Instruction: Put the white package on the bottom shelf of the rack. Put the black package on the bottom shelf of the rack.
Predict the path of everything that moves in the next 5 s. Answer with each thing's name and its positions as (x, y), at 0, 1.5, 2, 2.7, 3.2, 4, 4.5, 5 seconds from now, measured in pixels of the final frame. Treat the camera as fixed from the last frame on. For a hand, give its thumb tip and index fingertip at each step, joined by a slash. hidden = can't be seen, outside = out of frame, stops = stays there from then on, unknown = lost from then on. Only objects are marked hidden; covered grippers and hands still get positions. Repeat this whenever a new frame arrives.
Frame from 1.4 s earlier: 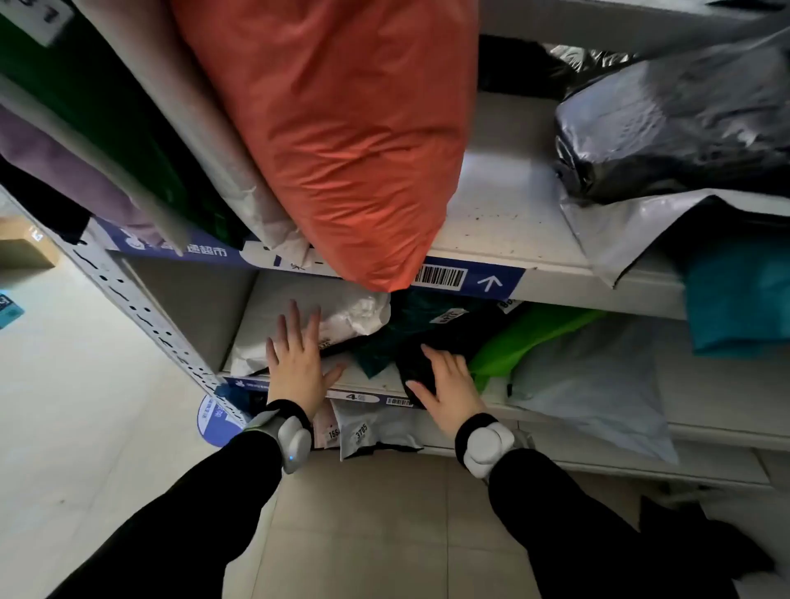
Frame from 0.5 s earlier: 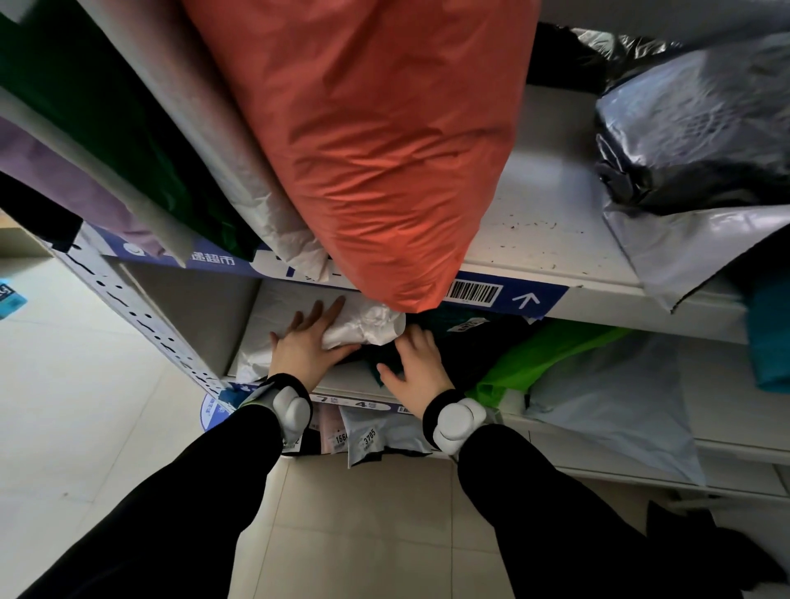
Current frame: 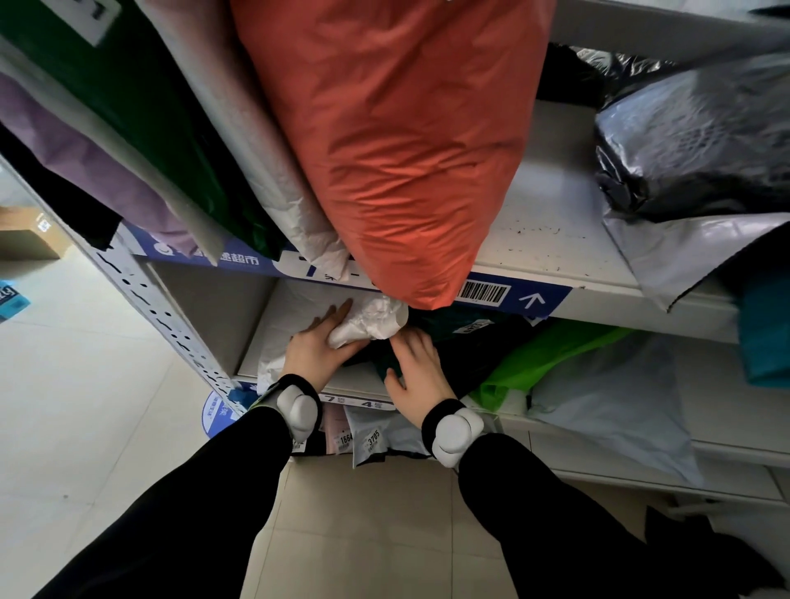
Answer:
white package labeled 3272: (331, 321) (223, 320) stops
black package with orange tape: hidden (332, 328) (332, 328) (332, 328) (332, 328) (340, 331) (340, 330) (350, 318)
left hand: (370, 340)/(350, 299) (228, 322)/(224, 345) (224, 311)/(222, 356) (227, 322)/(222, 376) (337, 353)/(313, 333) (384, 358)/(364, 310) (381, 345)/(374, 307) (378, 321)/(366, 297)
right hand: (392, 373)/(388, 332) (249, 409)/(256, 344) (246, 396)/(257, 333) (263, 392)/(261, 333) (347, 388)/(346, 395) (403, 375)/(398, 332) (393, 377)/(387, 337) (374, 378)/(377, 319)

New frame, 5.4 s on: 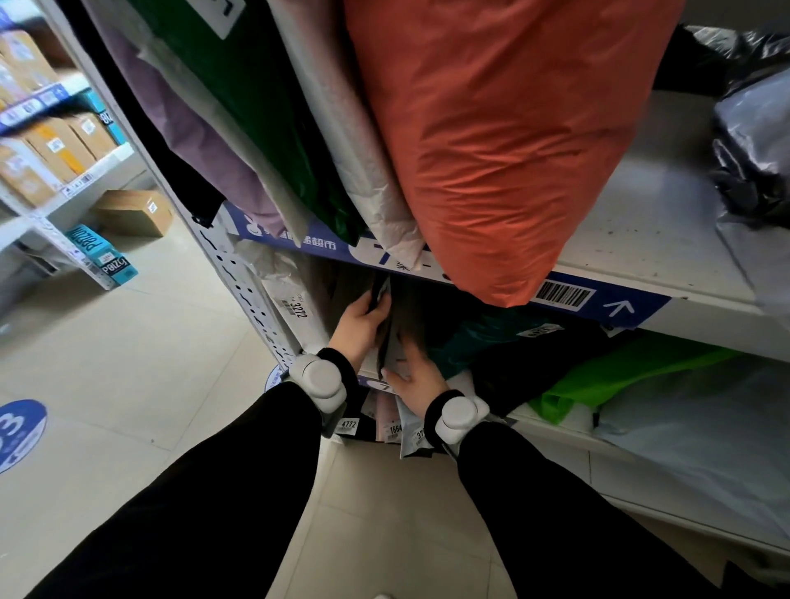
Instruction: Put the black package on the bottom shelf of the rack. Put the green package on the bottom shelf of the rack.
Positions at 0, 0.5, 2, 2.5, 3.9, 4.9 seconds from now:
black package with orange tape: (384, 315) (347, 308) (342, 306) (330, 296) stops
dark teal-green package: (494, 331) (494, 331) (494, 331) (485, 332) (470, 330) (455, 345)
left hand: (389, 300)/(398, 295) (353, 308)/(356, 316) (363, 332)/(362, 360) (461, 328)/(441, 321) (560, 313)/(509, 284) (475, 297)/(436, 280)
right hand: (383, 371)/(398, 337) (352, 358)/(375, 325) (382, 350)/(394, 332) (474, 344)/(472, 345) (513, 365)/(527, 325) (466, 365)/(493, 328)

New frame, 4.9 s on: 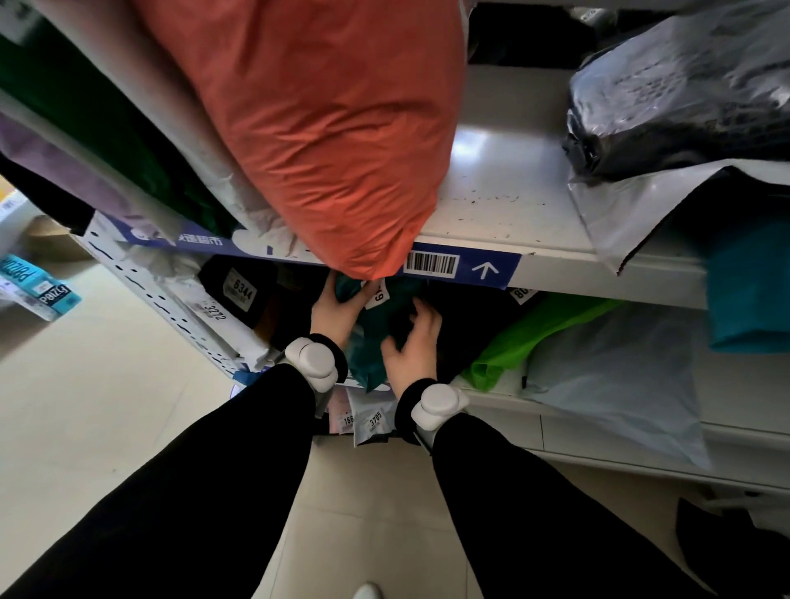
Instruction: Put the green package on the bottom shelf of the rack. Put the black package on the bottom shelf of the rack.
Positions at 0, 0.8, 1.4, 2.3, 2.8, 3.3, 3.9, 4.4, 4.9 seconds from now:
dark teal-green package: (377, 327) (333, 312) (309, 307) (314, 306) (309, 302) (310, 310) stops
black package labeled 4108: (469, 324) (469, 324) (469, 324) (469, 324) (465, 309) (461, 314) (467, 317) (465, 325) (455, 331)
left hand: (381, 277)/(352, 267) (299, 290)/(292, 291) (262, 292)/(280, 326) (265, 315)/(298, 354) (349, 311)/(373, 351) (469, 333)/(446, 317) (523, 322)/(491, 292) (516, 305)/(507, 302) (482, 294)/(479, 291)
right hand: (385, 345)/(411, 306) (330, 358)/(371, 308) (310, 352)/(343, 302) (343, 355)/(363, 305) (419, 358)/(433, 314) (497, 361)/(514, 331) (479, 359)/(501, 333) (468, 360)/(488, 334) (446, 361)/(473, 321)

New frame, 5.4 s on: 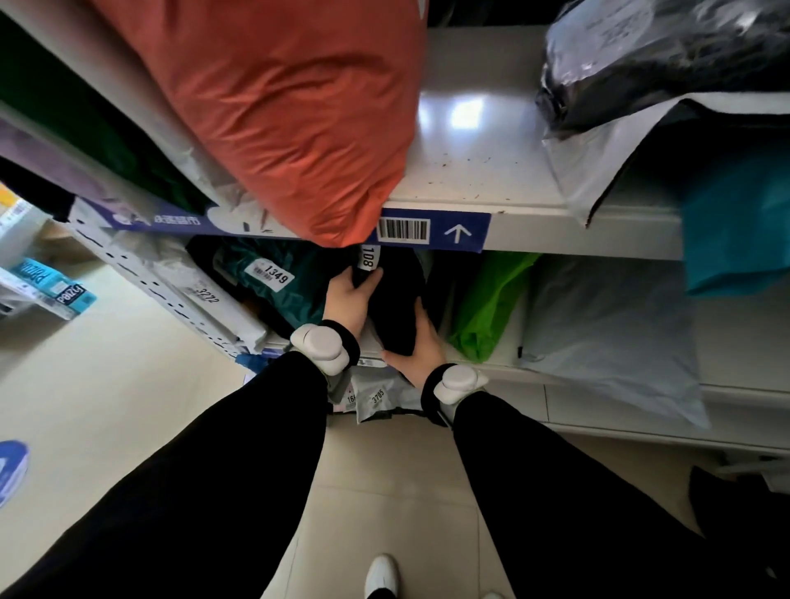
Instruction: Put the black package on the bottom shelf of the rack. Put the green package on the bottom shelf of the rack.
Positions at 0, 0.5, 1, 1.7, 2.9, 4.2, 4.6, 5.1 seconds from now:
black package labeled 4108: (395, 296) (365, 298) (354, 298) (351, 295) (343, 333) stops
bright green package: (490, 303) (490, 303) (490, 303) (490, 303) (458, 298) (440, 298) (417, 296) (396, 295)
left hand: (378, 270)/(374, 260) (338, 292)/(323, 285) (322, 290)/(305, 291) (315, 300)/(303, 302) (424, 280)/(389, 289) (392, 264)/(395, 263) (367, 268)/(371, 265) (341, 269)/(346, 268)
right hand: (380, 355)/(416, 301) (366, 359)/(398, 308) (365, 359)/(398, 312) (368, 359)/(395, 308) (492, 361)/(499, 335) (441, 357)/(467, 331) (416, 354)/(452, 324) (393, 368)/(439, 311)

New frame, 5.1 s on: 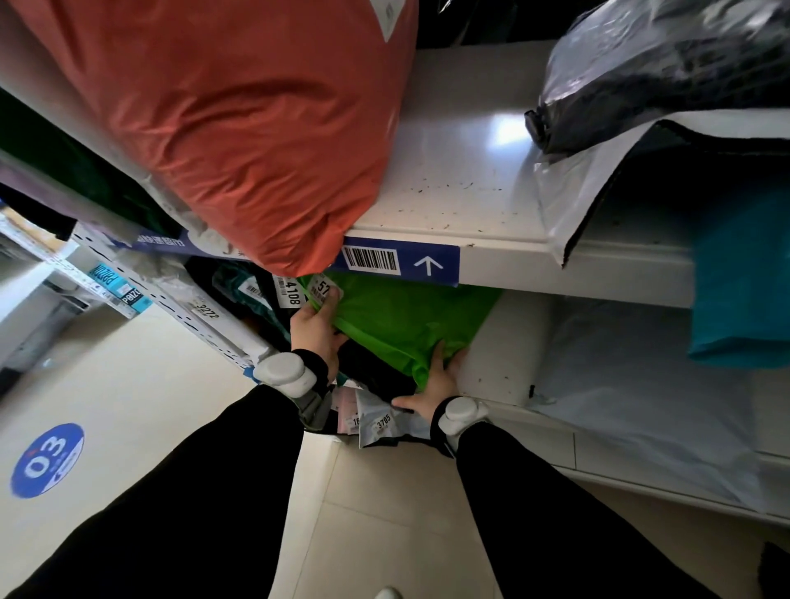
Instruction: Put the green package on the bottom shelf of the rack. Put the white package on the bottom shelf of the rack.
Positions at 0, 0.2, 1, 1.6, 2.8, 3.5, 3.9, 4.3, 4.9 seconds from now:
bright green package: (405, 319) (401, 319) (417, 317) (388, 313) stops
light gray-white package: (648, 385) (648, 385) (648, 385) (668, 373) (630, 373) (628, 375) (638, 369) (638, 353) (579, 347)
left hand: (337, 291)/(342, 291) (332, 288)/(337, 289) (340, 304)/(328, 313) (514, 327)/(501, 314) (745, 505)/(733, 421) (730, 493)/(746, 422) (728, 441)/(729, 406) (709, 376)/(693, 374) (551, 322)/(553, 309)
right hand: (391, 397)/(447, 339) (390, 388)/(442, 331) (414, 394)/(453, 346) (563, 380)/(589, 346) (751, 447)/(745, 423) (750, 439)/(735, 417) (779, 447)/(758, 417) (693, 433)/(684, 397) (579, 409)/(584, 365)

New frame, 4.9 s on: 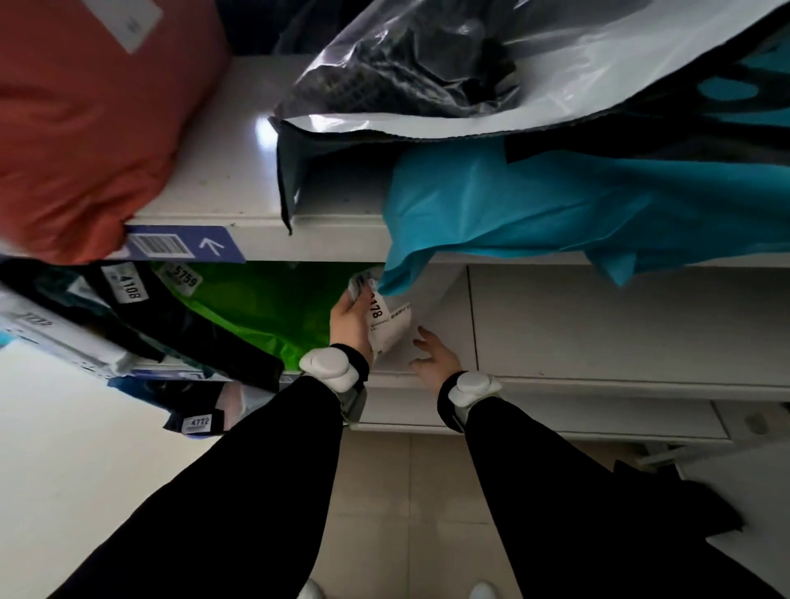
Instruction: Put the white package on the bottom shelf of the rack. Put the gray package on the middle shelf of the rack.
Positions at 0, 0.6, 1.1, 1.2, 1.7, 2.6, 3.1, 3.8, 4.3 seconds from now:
light gray-white package: (397, 311) (308, 314) (274, 308) (272, 307) (259, 302) (277, 307) (274, 310) (256, 344) (256, 344)
left hand: (367, 292)/(372, 282) (263, 282)/(274, 273) (227, 283)/(241, 278) (222, 282)/(234, 278) (214, 282)/(225, 284) (224, 313)/(223, 317) (229, 314)/(227, 312) (170, 287)/(174, 288) (110, 137)/(120, 134)
right hand: (410, 365)/(418, 329) (309, 366)/(342, 317) (287, 356)/(320, 312) (283, 353)/(315, 310) (275, 347)/(308, 301) (296, 360)/(332, 313) (284, 363)/(306, 328) (193, 356)/(197, 337) (123, 260)/(119, 259)

